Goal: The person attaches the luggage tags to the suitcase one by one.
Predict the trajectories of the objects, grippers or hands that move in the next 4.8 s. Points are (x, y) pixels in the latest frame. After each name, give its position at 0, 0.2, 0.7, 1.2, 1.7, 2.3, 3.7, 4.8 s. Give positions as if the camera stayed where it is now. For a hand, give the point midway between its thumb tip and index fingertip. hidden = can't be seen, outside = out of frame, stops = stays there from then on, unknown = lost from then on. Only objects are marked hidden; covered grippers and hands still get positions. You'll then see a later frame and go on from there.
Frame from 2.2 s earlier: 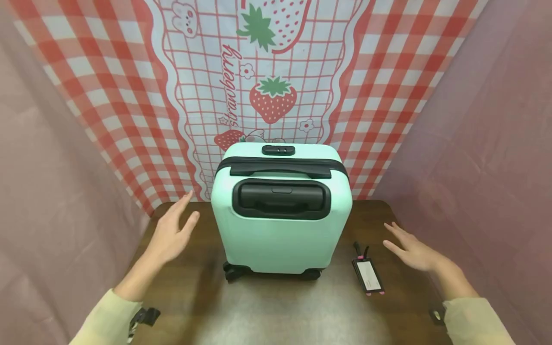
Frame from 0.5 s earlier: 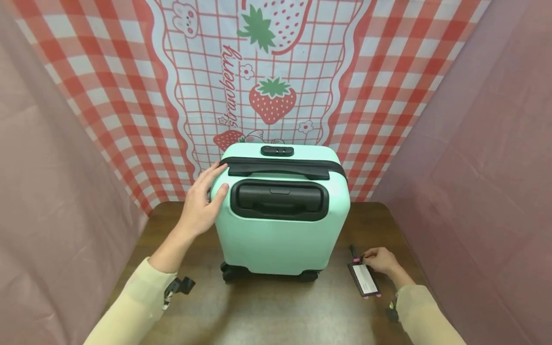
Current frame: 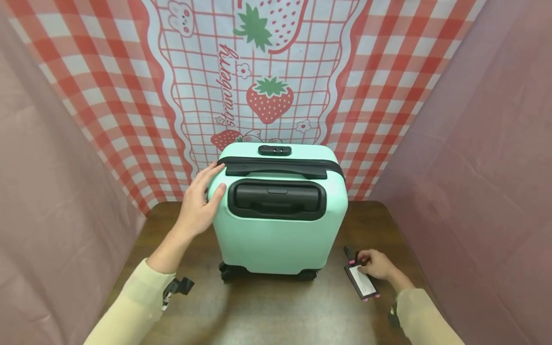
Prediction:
pink luggage tag with black strap: (361, 280) (362, 281) (366, 277) (369, 259) (369, 242) (373, 219) (376, 211) (335, 224)
right hand: (362, 264) (364, 264) (368, 261) (374, 245) (376, 230) (382, 211) (390, 193) (351, 205)

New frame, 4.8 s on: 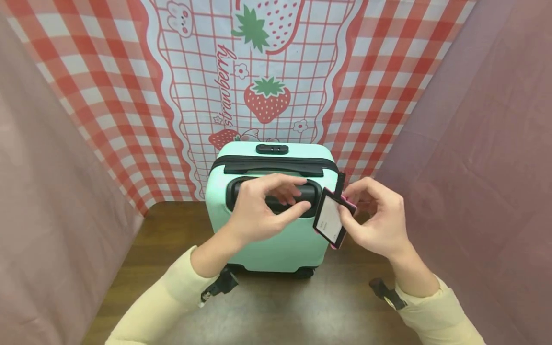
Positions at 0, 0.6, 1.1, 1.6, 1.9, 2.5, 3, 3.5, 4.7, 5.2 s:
pink luggage tag with black strap: (331, 218) (317, 224) (314, 218) (311, 220) (308, 219) (313, 224) (317, 219) (321, 226) (320, 219) (318, 213)
left hand: (311, 193) (330, 197) (325, 191) (319, 189) (319, 185) (310, 171) (278, 156) (250, 165) stops
right hand: (346, 201) (331, 204) (330, 205) (338, 209) (332, 213) (326, 219) (331, 209) (336, 214) (337, 202) (334, 193)

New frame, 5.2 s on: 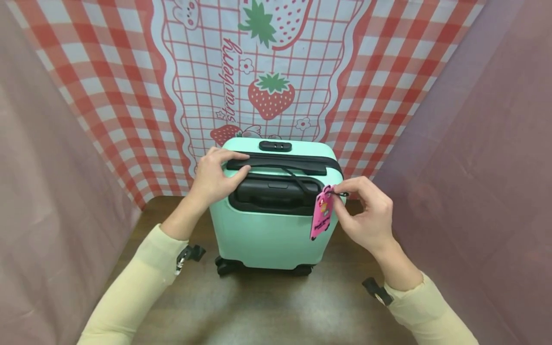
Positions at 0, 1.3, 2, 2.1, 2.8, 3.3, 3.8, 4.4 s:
pink luggage tag with black strap: (322, 212) (312, 209) (311, 208) (312, 209) (311, 205) (305, 192) (290, 189) (285, 187)
left hand: (255, 163) (255, 163) (255, 162) (255, 162) (257, 162) (262, 154) (276, 146) (283, 147)
right hand: (339, 192) (327, 193) (322, 190) (321, 190) (315, 183) (304, 171) (291, 167) (285, 156)

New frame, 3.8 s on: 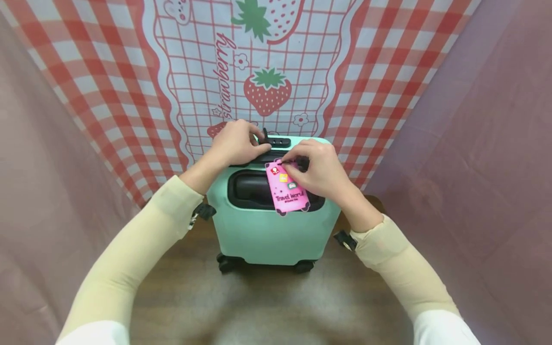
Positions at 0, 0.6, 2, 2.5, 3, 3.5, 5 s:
left hand: (272, 144) (279, 144) (285, 147) stops
right hand: (288, 164) (281, 153) (285, 145) stops

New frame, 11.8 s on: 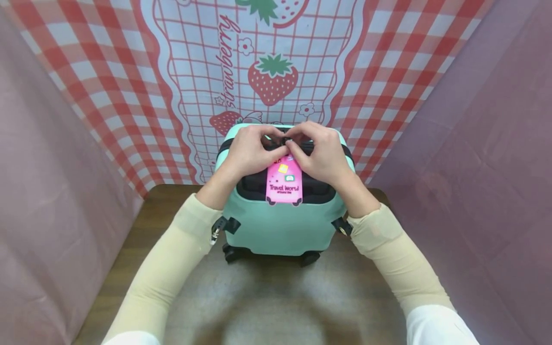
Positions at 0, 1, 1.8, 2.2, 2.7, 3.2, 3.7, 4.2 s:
right hand: (291, 141) (296, 138) (292, 141) (293, 142) (293, 141) (294, 141) (294, 139) (301, 133)

